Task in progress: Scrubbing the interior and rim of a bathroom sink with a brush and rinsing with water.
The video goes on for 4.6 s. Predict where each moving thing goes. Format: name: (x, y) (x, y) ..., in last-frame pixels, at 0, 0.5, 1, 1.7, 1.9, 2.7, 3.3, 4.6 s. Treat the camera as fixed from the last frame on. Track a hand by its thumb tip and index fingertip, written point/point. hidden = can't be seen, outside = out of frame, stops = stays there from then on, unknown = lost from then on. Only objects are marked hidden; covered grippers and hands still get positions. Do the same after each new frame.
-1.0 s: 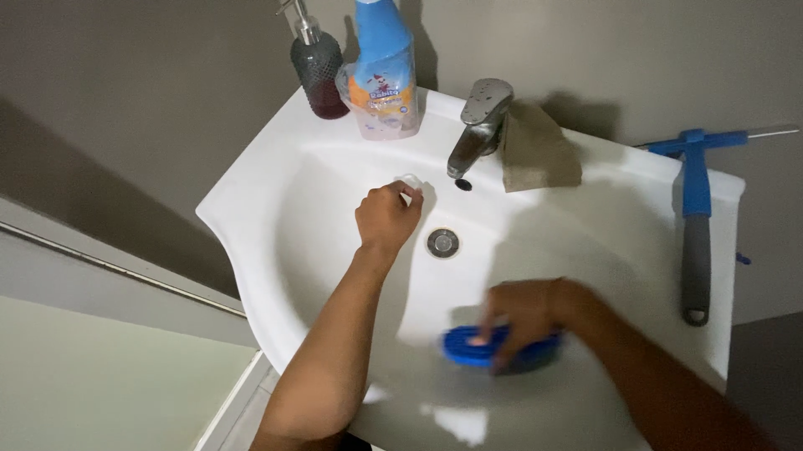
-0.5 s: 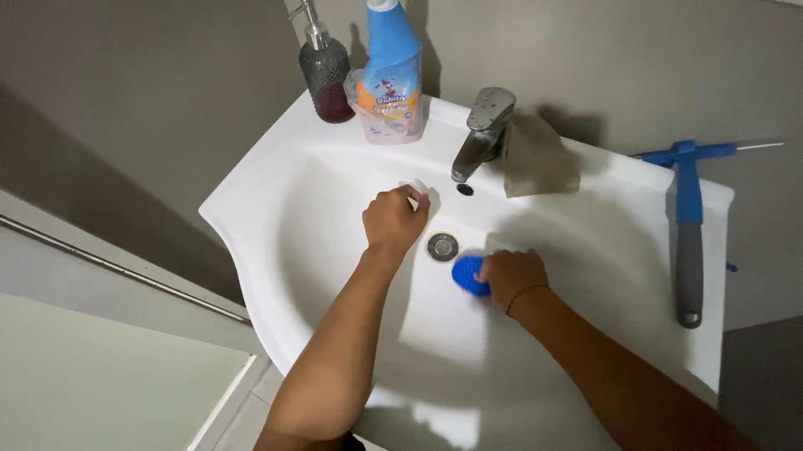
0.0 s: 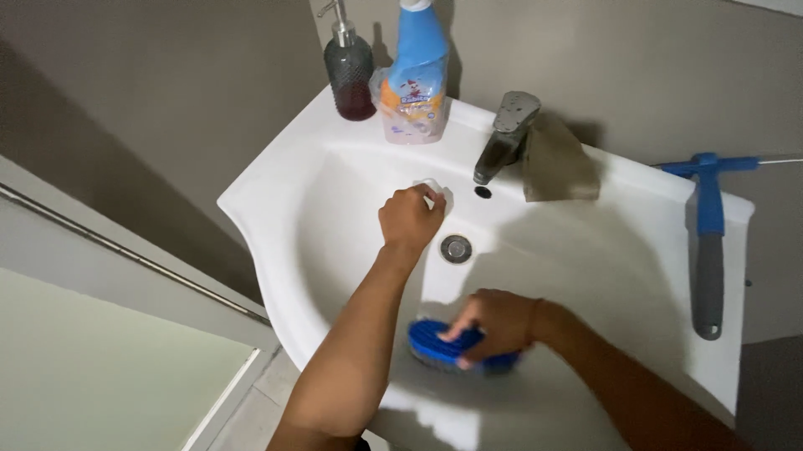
blue scrub brush: (460, 347) (475, 358) (481, 297) (474, 339) (529, 327) (469, 299) (451, 308) (426, 321)
left hand: (437, 200)/(431, 208) (440, 199)/(434, 206) (450, 197)/(448, 203) (447, 197)/(444, 206) (449, 195)/(442, 204) (449, 204)/(443, 210) (446, 216)/(435, 219) (365, 270)/(361, 272)
right hand: (464, 364)/(450, 342) (479, 377)/(466, 358) (480, 318)/(478, 292) (487, 361)/(458, 336) (535, 346)/(513, 326) (480, 326)/(469, 304) (470, 332)/(459, 310) (442, 350)/(430, 326)

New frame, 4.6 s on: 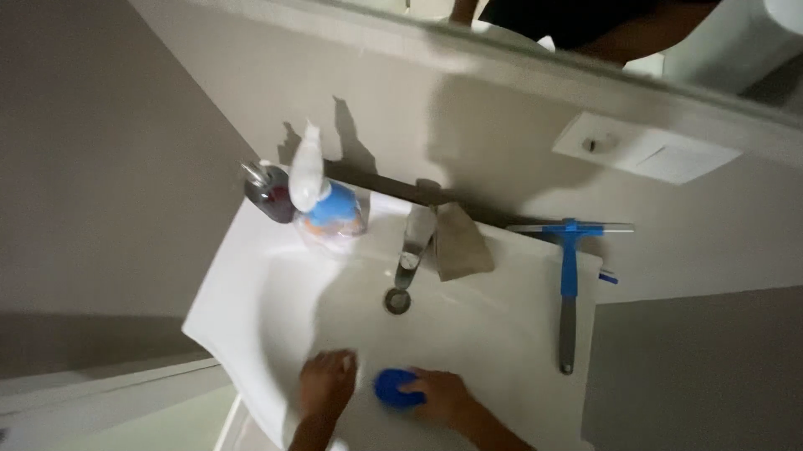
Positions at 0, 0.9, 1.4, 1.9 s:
blue scrub brush: (401, 388) (439, 428) (415, 322) (410, 339)
left hand: (353, 358)/(350, 358) (331, 405)/(326, 422) (338, 405)/(332, 424) (340, 408)/(334, 423)
right hand: (414, 413)/(405, 389) outside/(439, 435) (410, 350)/(415, 328) (404, 358)/(416, 337)

